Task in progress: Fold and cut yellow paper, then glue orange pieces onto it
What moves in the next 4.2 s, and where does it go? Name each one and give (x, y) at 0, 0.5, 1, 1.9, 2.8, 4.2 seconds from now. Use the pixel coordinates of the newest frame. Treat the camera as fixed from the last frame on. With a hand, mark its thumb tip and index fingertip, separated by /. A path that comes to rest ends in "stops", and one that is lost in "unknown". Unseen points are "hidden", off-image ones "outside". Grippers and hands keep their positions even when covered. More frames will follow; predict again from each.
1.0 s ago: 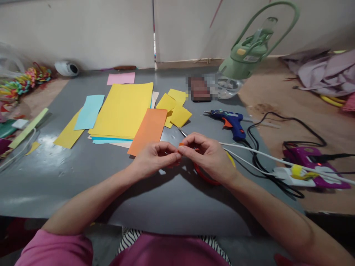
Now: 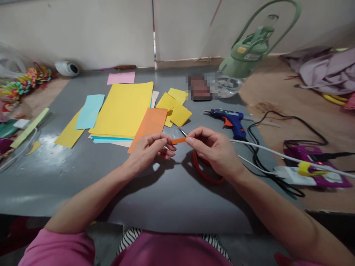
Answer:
small orange paper strip: (178, 140) (180, 141) (180, 146) (179, 144) (172, 142) (174, 147)
left hand: (172, 137)/(174, 144) (179, 144)/(173, 148) (181, 143)/(177, 147) (181, 145)/(175, 150) (176, 143)/(171, 145) (177, 141)/(170, 144)
right hand: (184, 138)/(188, 141) (184, 138)/(188, 142) (181, 140)/(184, 146) (180, 141)/(180, 145) (177, 147)/(180, 151) (175, 155)/(174, 156)

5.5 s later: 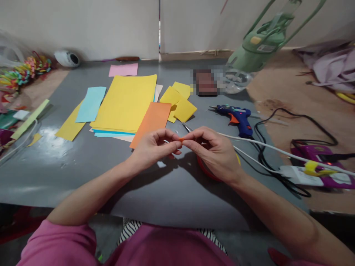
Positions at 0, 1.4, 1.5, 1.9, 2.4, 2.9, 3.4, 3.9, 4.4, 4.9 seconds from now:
small orange paper strip: (181, 140) (185, 144) (185, 144) (184, 143) (185, 142) (184, 149) (181, 154) (183, 149) (185, 146) (186, 146)
left hand: (184, 142)/(179, 142) (186, 148)/(183, 147) (187, 147)/(183, 146) (184, 145)/(180, 148) (181, 140)/(177, 144) (185, 147)/(177, 151) (185, 152)/(178, 154) (186, 148)/(180, 150) (187, 149)/(182, 150) (188, 147)/(183, 150)
right hand: (183, 140)/(182, 140) (187, 142)/(188, 144) (187, 142)/(189, 144) (186, 143)/(186, 142) (186, 139)/(189, 145) (189, 147)/(184, 143) (189, 156)/(181, 160) (186, 150)/(188, 153) (187, 148)/(189, 147) (188, 147)/(187, 147)

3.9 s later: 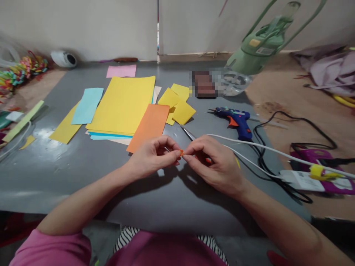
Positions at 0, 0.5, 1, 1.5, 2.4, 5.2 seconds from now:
small orange paper strip: (181, 153) (183, 150) (185, 150) (182, 149) (182, 156) (174, 136)
red and yellow scissors: (205, 155) (205, 155) (205, 155) (205, 155) (205, 155) (209, 193)
left hand: (184, 153)/(178, 154) (186, 153)/(180, 154) (186, 151)/(181, 154) (179, 149)/(177, 152) (177, 157)/(177, 158) (174, 131)/(172, 136)
right hand: (184, 154)/(186, 157) (185, 153)/(187, 152) (187, 151)/(185, 152) (184, 150)/(183, 151) (185, 156)/(184, 159) (232, 215)/(196, 198)

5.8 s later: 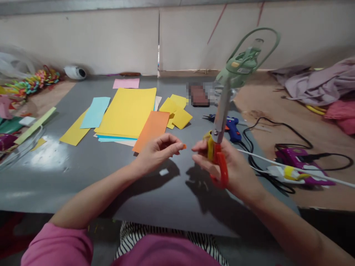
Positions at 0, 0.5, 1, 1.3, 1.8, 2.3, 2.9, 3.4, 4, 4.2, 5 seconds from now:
small orange paper strip: (184, 146) (183, 152) (186, 150) (183, 145) (181, 148) (183, 145) (182, 146) (168, 134) (171, 134) stops
red and yellow scissors: (217, 140) (191, 143) (198, 141) (207, 136) (200, 142) (208, 140) (206, 140) (197, 152) stops
left hand: (184, 144)/(180, 148) (182, 149)/(179, 154) (186, 154)/(182, 151) (185, 148)/(179, 147) (180, 149)/(178, 150) (184, 149)/(181, 149) (184, 146)/(177, 147) (174, 135)/(167, 134) (173, 137)/(169, 136) stops
right hand: (191, 156)/(199, 150) (185, 155)/(192, 149) (184, 150)/(192, 146) (183, 141)/(193, 142) (181, 151)/(192, 148) (185, 145)/(196, 144) (183, 146)/(194, 144) (186, 160)/(197, 152) (186, 159)/(197, 154) (186, 160)/(197, 155) (186, 161)/(204, 159)

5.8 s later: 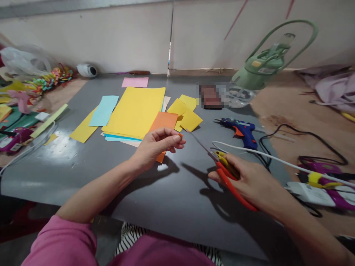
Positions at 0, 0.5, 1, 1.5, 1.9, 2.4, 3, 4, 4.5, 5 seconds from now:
small orange paper strip: (181, 136) (183, 140) (186, 162) (186, 162) (188, 160) (190, 158) (193, 161) (189, 163) stops
red and yellow scissors: (219, 163) (217, 173) (210, 153) (212, 154) (209, 154) (216, 152) (211, 153) (224, 147) (222, 146) (220, 147)
tiny orange paper piece: hidden hidden hidden hidden hidden hidden hidden (196, 179) (196, 176) (192, 164)
left hand: (181, 137)/(178, 138) (184, 140)/(179, 142) (184, 155)/(181, 156) (181, 165)/(183, 161) (187, 164)/(187, 166) (194, 155)/(186, 148) (195, 159)/(193, 156) (174, 144)/(180, 143) (194, 215)/(193, 174) (170, 159)/(171, 146)
right hand: (206, 169)/(224, 173) (212, 177)/(229, 179) (207, 155)/(212, 159) (206, 155)/(217, 158) (204, 155)/(216, 158) (202, 166)/(208, 160) (192, 163)/(200, 161) (203, 156)/(213, 153) stops

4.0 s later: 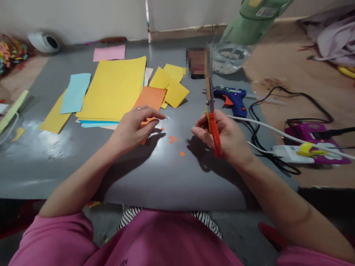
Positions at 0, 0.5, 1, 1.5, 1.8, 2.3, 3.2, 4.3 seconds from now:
red and yellow scissors: (211, 116) (209, 116) (207, 117) (203, 118) (201, 120) (203, 122) (206, 122) (203, 123)
tiny orange paper piece: (183, 154) (183, 152) (178, 139) (178, 139) (178, 139) hidden hidden hidden
tiny orange paper piece: (163, 130) (163, 130) (163, 128) (167, 132) (169, 131) (181, 132) hidden (184, 131)
left hand: (157, 121)/(164, 119) (182, 188)/(182, 150) (157, 137)/(158, 124) (157, 130)/(161, 125) (167, 129)/(168, 131) (183, 132)/(177, 132) (192, 145)/(185, 143) (184, 129)/(176, 113)
right hand: (188, 129)/(200, 124) (190, 129)/(201, 123) (190, 129)/(201, 122) (190, 126)/(200, 123) (190, 128)/(200, 124) (186, 136)/(195, 127) (188, 136)/(197, 127) (181, 136)/(192, 131)

